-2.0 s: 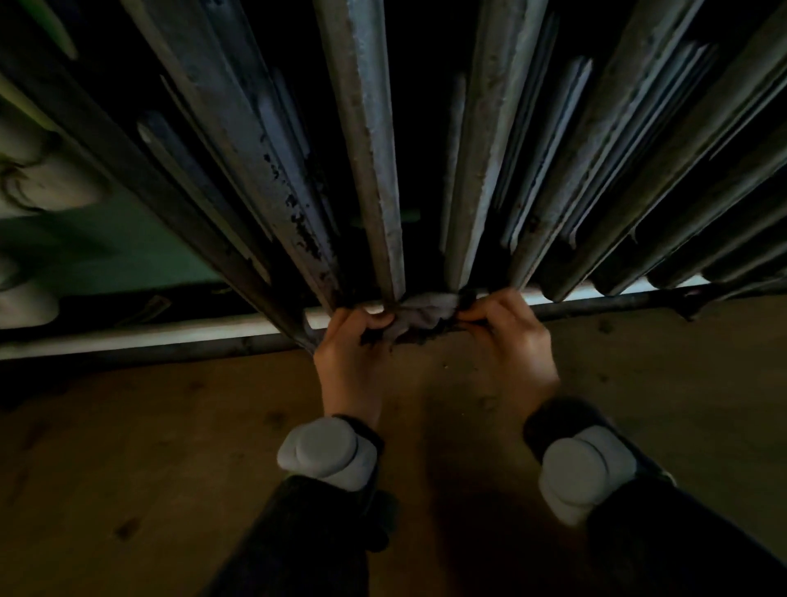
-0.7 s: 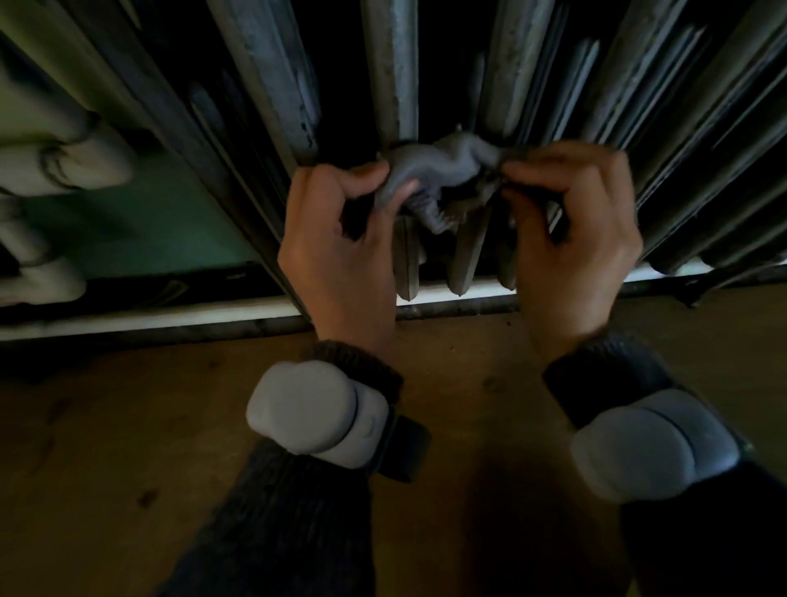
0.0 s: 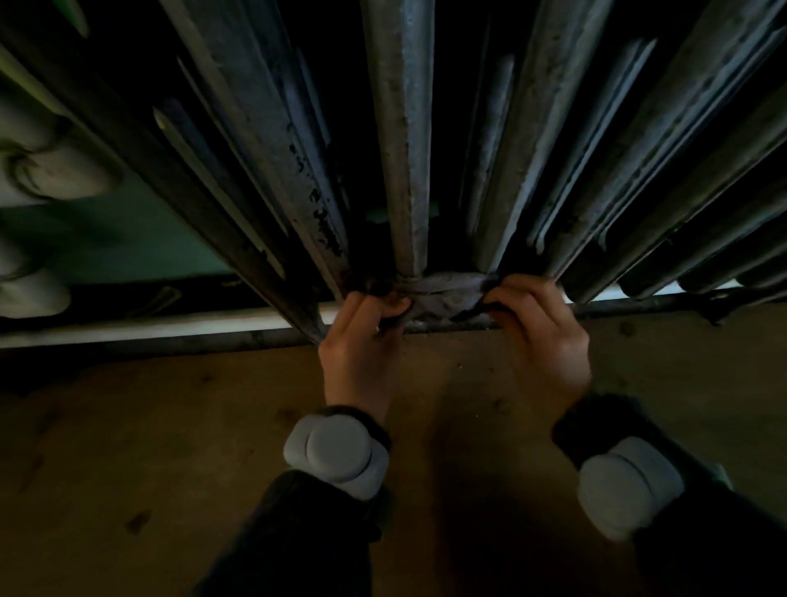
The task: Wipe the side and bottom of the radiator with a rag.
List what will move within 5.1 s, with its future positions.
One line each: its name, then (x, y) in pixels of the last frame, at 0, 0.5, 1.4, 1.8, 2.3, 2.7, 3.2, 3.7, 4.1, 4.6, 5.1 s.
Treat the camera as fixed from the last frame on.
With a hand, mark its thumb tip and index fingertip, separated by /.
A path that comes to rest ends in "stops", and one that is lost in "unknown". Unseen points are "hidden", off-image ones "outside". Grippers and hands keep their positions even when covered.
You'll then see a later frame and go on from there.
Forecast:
gray rag: (443, 297) (396, 342) (362, 228) (370, 282) (328, 143) (357, 229) (300, 15) (331, 134) hidden hidden outside
left hand: (394, 301)/(395, 308) (366, 345)/(361, 339) (310, 232)/(276, 237) (324, 306)/(318, 310) (259, 176)/(207, 164) (312, 260)/(294, 266) (207, 26)/(174, 29) (234, 130)/(228, 143) unknown
right hand: (501, 299)/(491, 286) (433, 358)/(427, 348) (451, 219)/(443, 201) (434, 287)/(424, 273) (458, 146)/(437, 111) (435, 243)/(423, 220) outside (431, 160)/(406, 128) unknown

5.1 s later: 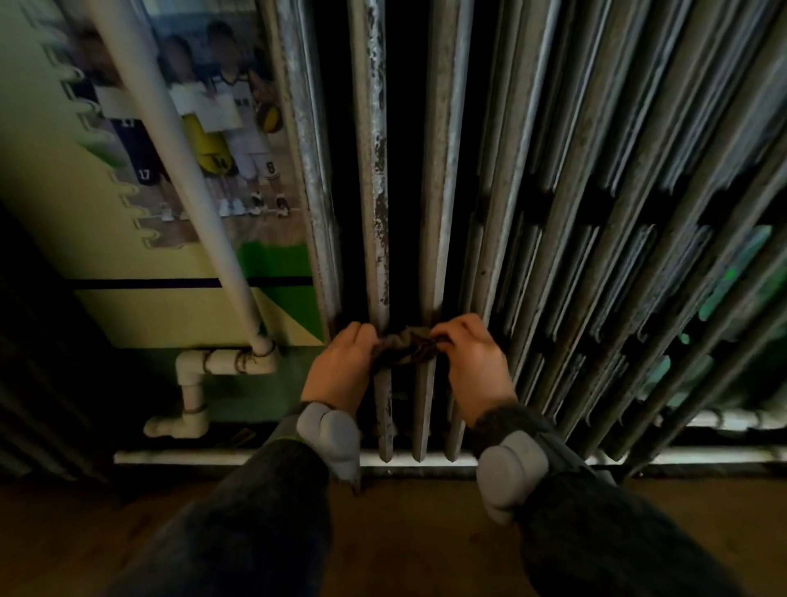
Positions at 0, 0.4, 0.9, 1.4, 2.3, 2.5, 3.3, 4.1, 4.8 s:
gray rag: (405, 346) (411, 221) (404, 247) (409, 170) (413, 163) (413, 181) outside outside outside
left hand: (373, 340)/(368, 336) (368, 223)/(376, 191) (359, 276)/(361, 247) (375, 186)/(384, 180) (378, 170)/(393, 180) (375, 187)/(379, 202) outside outside outside
right hand: (453, 345)/(432, 323) (467, 232)/(454, 200) (464, 275)/(438, 239) (431, 202)/(426, 157) (430, 187)/(428, 156) (435, 189)/(434, 179) outside outside outside

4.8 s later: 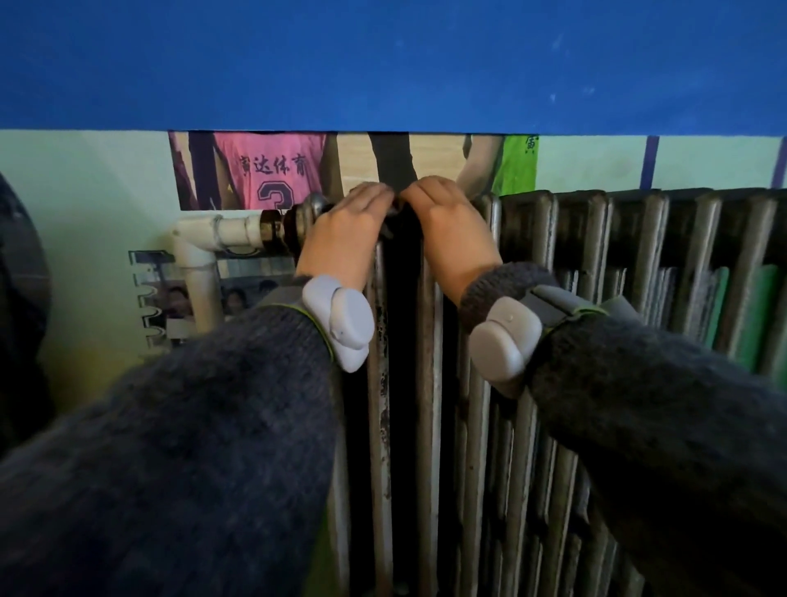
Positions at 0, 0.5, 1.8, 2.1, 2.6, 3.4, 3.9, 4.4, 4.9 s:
gray rag: (396, 215) (400, 350) (342, 200) (344, 214) (344, 296) (350, 287) (354, 430) (344, 296) (351, 399)
left hand: (366, 207)/(393, 164) (377, 380)/(385, 378) (315, 193)/(329, 167) (318, 204)/(343, 164) (300, 330)/(335, 316) (322, 314)/(339, 301) (329, 441)/(341, 428) (311, 328)/(332, 307) (320, 418)/(332, 404)
right hand: (415, 215)/(409, 213) (417, 358)/(410, 356) (363, 203)/(350, 184) (365, 236)/(346, 209) (372, 326)/(351, 304) (384, 315)/(362, 296) (386, 439)/(370, 426) (369, 322)/(363, 302) (373, 411)/(368, 396)

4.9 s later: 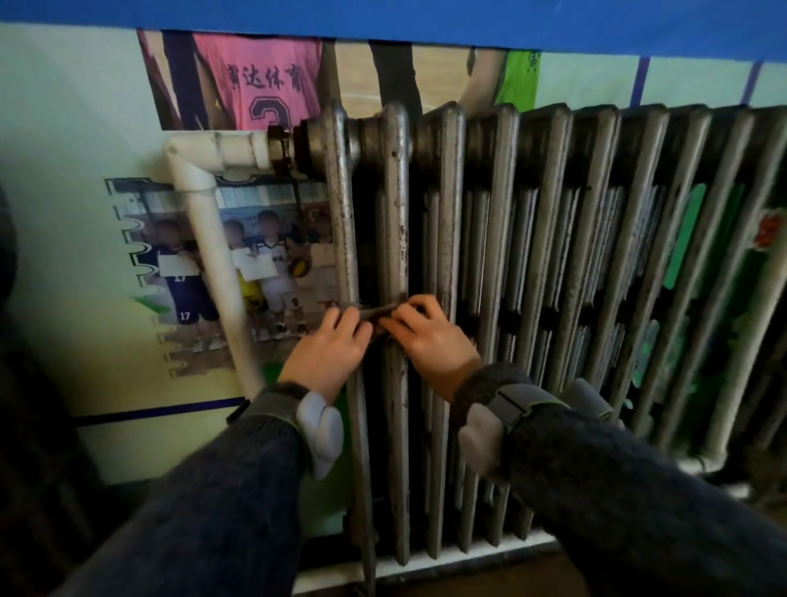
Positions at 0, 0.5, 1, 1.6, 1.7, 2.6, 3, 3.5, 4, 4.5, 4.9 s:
gray rag: (375, 318) (372, 221) (365, 270) (377, 299) (374, 262) (379, 358) (376, 315) (377, 379) (374, 330) (377, 391) (383, 406)
left hand: (350, 335)/(356, 324) (352, 246)/(353, 237) (352, 295)/(361, 278) (354, 322)/(357, 315) (357, 284)/(359, 278) (362, 377)/(368, 370) (360, 334)/(364, 319) (364, 399)/(369, 381) (349, 348)/(354, 325) (355, 414)/(364, 392) (365, 410)/(370, 388)
right hand: (398, 326)/(387, 316) (400, 244)/(390, 223) (402, 286)/(388, 271) (405, 312)/(391, 296) (405, 277)/(392, 259) (396, 370)/(388, 350) (393, 331)/(389, 304) (394, 394)/(391, 369) (398, 344)/(387, 314) (401, 404)/(390, 380) (405, 408)/(391, 385)

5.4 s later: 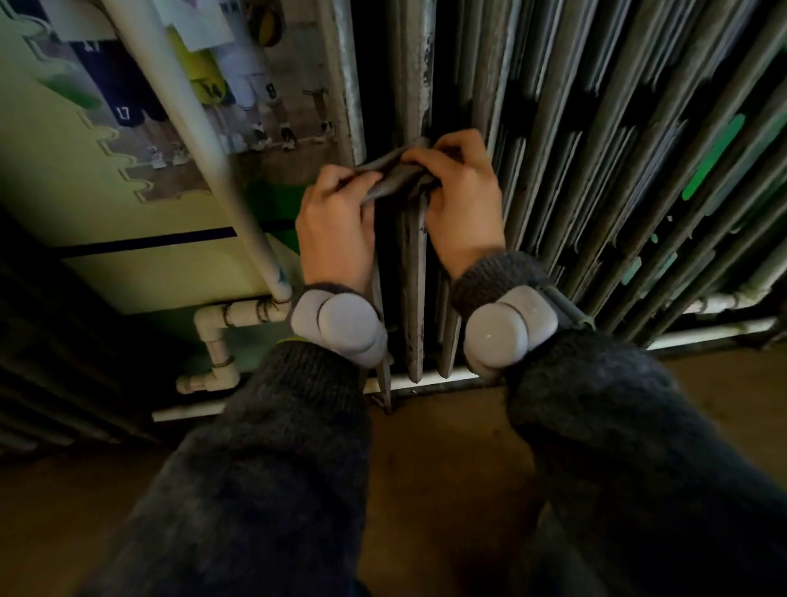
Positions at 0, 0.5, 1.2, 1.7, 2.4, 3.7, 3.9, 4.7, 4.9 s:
gray rag: (393, 176) (396, 244) (384, 174) (394, 246) (393, 223) (400, 321) (399, 336) (402, 238) (409, 294)
left hand: (362, 201)/(371, 172) (371, 256)/(380, 241) (347, 181)/(357, 146) (366, 259)/(377, 239) (367, 235)/(366, 221) (380, 341)/(380, 311) (388, 336)/(384, 312) (381, 252)/(377, 238) (385, 306)/(384, 283)
right hand: (439, 188)/(411, 154) (434, 250)/(408, 221) (434, 186)/(407, 155) (429, 247)/(409, 227) (420, 241)/(412, 213) (410, 328)/(412, 304) (411, 331)/(406, 315) (427, 261)/(427, 238) (428, 300)/(427, 272)

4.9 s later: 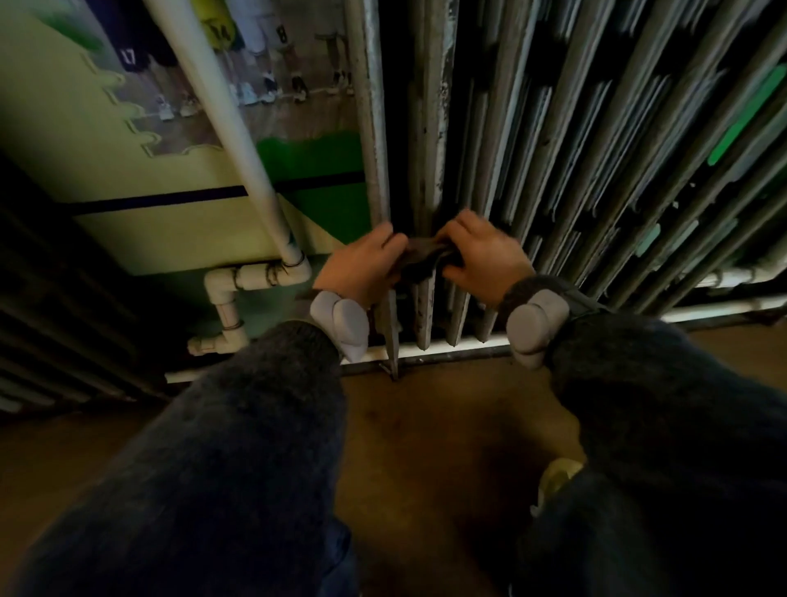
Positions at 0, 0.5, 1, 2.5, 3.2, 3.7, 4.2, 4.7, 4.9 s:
gray rag: (423, 255) (417, 319) (415, 266) (410, 304) (412, 301) (404, 350) (410, 364) stops
left hand: (398, 265)/(398, 243) (398, 314)/(398, 295) (389, 274)/(389, 256) (389, 300)/(388, 293) (391, 309)/(386, 295) (388, 359)/(385, 342) (393, 357)/(389, 345) (387, 360)/(384, 354) (390, 361)/(384, 352)
right hand: (442, 261)/(441, 232) (434, 315)/(428, 292) (431, 265)/(429, 238) (440, 310)/(430, 288) (444, 322)/(439, 295) (429, 366)/(424, 347) (435, 390)/(429, 369) (419, 368)/(423, 358) (424, 387)/(424, 369)

